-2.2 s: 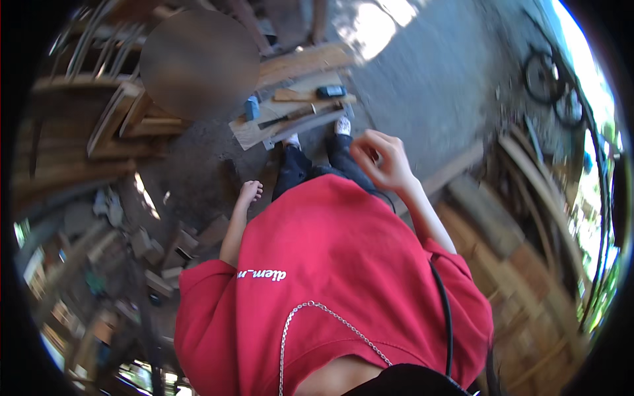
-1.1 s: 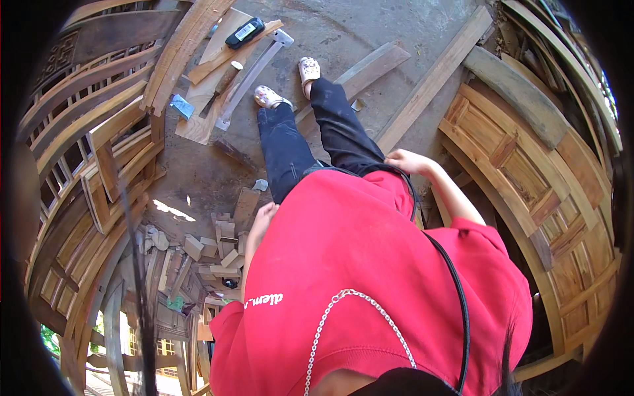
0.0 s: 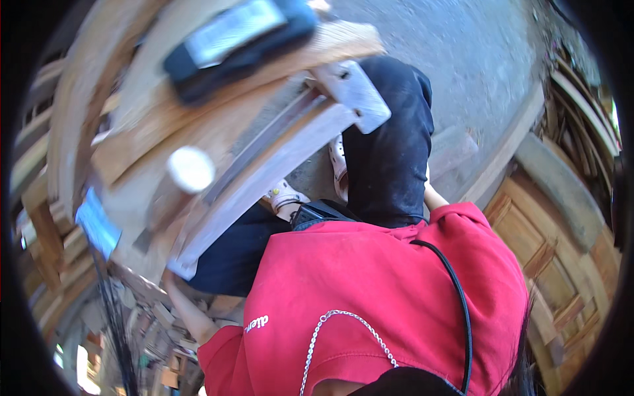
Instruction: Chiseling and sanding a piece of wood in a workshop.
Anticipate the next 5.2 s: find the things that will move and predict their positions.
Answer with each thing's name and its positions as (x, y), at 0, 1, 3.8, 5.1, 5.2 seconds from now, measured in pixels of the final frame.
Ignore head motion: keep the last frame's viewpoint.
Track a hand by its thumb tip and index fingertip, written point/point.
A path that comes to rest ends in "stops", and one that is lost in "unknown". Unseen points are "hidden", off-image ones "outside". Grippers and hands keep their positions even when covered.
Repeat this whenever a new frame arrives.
left hand: (158, 240)/(160, 237) (191, 209)/(194, 210) outside unknown
right hand: (399, 163)/(399, 157) (392, 173)/(393, 170) (360, 113)/(364, 111) (399, 115)/(396, 113) (406, 94)/(403, 89)

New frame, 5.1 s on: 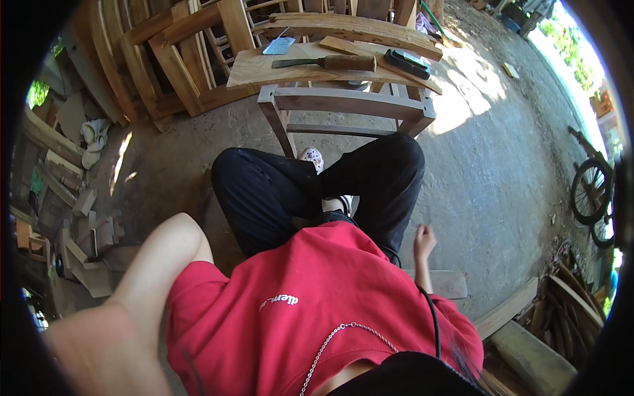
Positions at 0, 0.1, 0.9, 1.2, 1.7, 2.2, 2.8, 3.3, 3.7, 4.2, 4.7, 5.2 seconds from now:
wide pale wooden plank: (322, 65) (322, 65) (322, 65) (322, 65) (322, 65) (322, 65) (322, 65) (322, 65) (328, 71) (324, 73) (328, 88) (337, 90)
black handheld device: (407, 63) (407, 63) (407, 63) (407, 63) (407, 63) (407, 63) (457, 89) (405, 248) stops
right hand: (422, 226)/(421, 227) (438, 201)/(437, 201) (426, 114)/(422, 112) (423, 120)/(419, 115) (430, 133)/(422, 134) (475, 112)/(480, 108) (457, 98)/(467, 89) (398, 253)/(410, 245) (460, 138)/(467, 135) (419, 85)/(427, 97) (428, 109)/(442, 112) (394, 106)/(411, 90)

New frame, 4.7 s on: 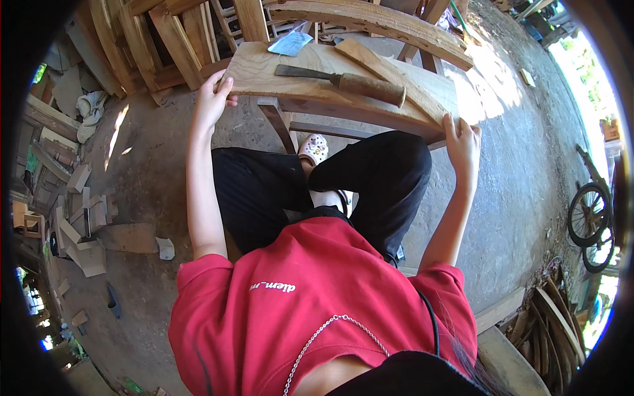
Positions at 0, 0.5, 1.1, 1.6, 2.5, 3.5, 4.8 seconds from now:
wooden-handled chisel: (341, 81) (341, 81) (341, 81) (341, 81) (445, 128) (414, 100) (318, 58)
flat wooden stick: (398, 79) (398, 79) (398, 79) (412, 82) (544, 219) (474, 142) (433, 115)
small blue sheet: (290, 43) (290, 43) outside hidden hidden hidden hidden
left hand: (232, 77)/(231, 71) (289, 44)/(262, 20) outside (359, 65)/(370, 47) (475, 155)/(476, 140) (445, 110)/(436, 102) (351, 65)/(342, 47)
right hand: (446, 117)/(459, 120) (413, 114)/(433, 98) (404, 118)/(418, 99) (408, 118)/(414, 100) (549, 234)/(549, 217) (467, 167)/(453, 152) (421, 126)/(415, 121)

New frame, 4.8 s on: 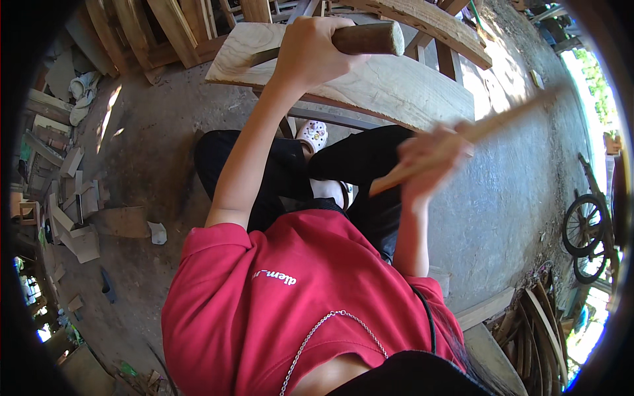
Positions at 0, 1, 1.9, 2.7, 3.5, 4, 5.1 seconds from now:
wooden-handled chisel: (327, 42) (282, 34) (276, 37) (281, 33) (443, 122) (472, 136) (411, 96)
flat wooden stick: (466, 136) (421, 119) (442, 109) (380, 127) (511, 181) (514, 194) (484, 188)
left hand: (363, 52)/(354, 30) (316, 37)/(308, 20) (317, 46)/(309, 29) (313, 39)/(305, 22) (452, 139)/(466, 116) (491, 148)/(483, 138) (425, 99)/(422, 83)
right hand: (438, 131)/(430, 122) (411, 117)/(401, 107) (419, 111)/(411, 111) (366, 114)/(377, 110) (503, 190)/(505, 177) (508, 212)/(499, 206) (461, 189)/(458, 179)

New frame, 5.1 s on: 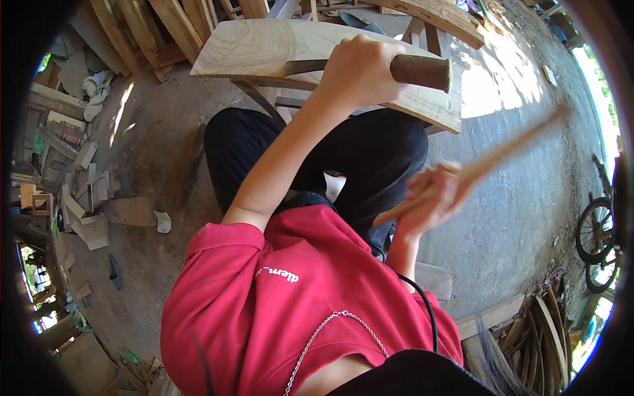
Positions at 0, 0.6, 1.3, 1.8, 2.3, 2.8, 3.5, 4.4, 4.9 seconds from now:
wooden-handled chisel: (376, 68) (293, 51) (265, 43) (259, 42) (239, 42) (313, 53) (286, 44) (260, 41) (254, 38)
flat wooden stick: (474, 170) (393, 133) (376, 119) (413, 103) (324, 67) (485, 172) (447, 135) (376, 99) (354, 108)
left hand: (403, 75)/(398, 60) (326, 56)/(320, 40) (295, 44)/(285, 28) (288, 45)/(281, 30) (274, 43)/(269, 26) (333, 61)/(331, 47) (314, 49)/(306, 37) (288, 44)/(283, 28) (281, 40)/(275, 24)
right hand: (445, 170)/(443, 160) (360, 136)/(407, 98) (341, 119)/(388, 76) (353, 106)/(383, 78) (311, 117)/(340, 67) (435, 141)/(470, 126) (377, 121)/(432, 95) (348, 105)/(392, 59) (333, 103)/(383, 62)

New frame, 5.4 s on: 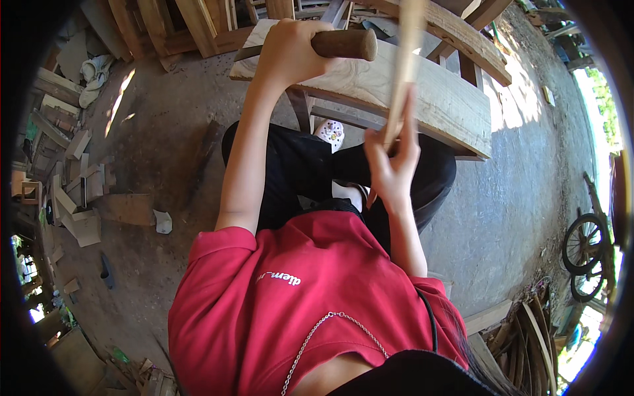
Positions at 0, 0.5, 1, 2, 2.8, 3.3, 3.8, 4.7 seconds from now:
wooden-handled chisel: (309, 45) (302, 41) (294, 44) (476, 139) (466, 127) (443, 108) (400, 79) (372, 66)
flat wooden stick: (399, 99) (408, 124) (386, 97) (529, 267) (511, 191) (514, 233) (465, 140) (484, 173)
left hand: (340, 53)/(335, 36) (332, 50)/(329, 32) (327, 50)/(320, 32) (499, 165)/(492, 153) (488, 147)/(482, 136) (469, 124)/(461, 113) (432, 94)/(426, 75) (400, 78)/(397, 60)
right hand: (376, 135)/(419, 92) (378, 132)/(420, 95) (361, 134)/(403, 89) (521, 247)/(528, 242) (487, 208)/(510, 195) (498, 210)/(502, 202) (430, 174)/(458, 152) (445, 169)/(473, 145)

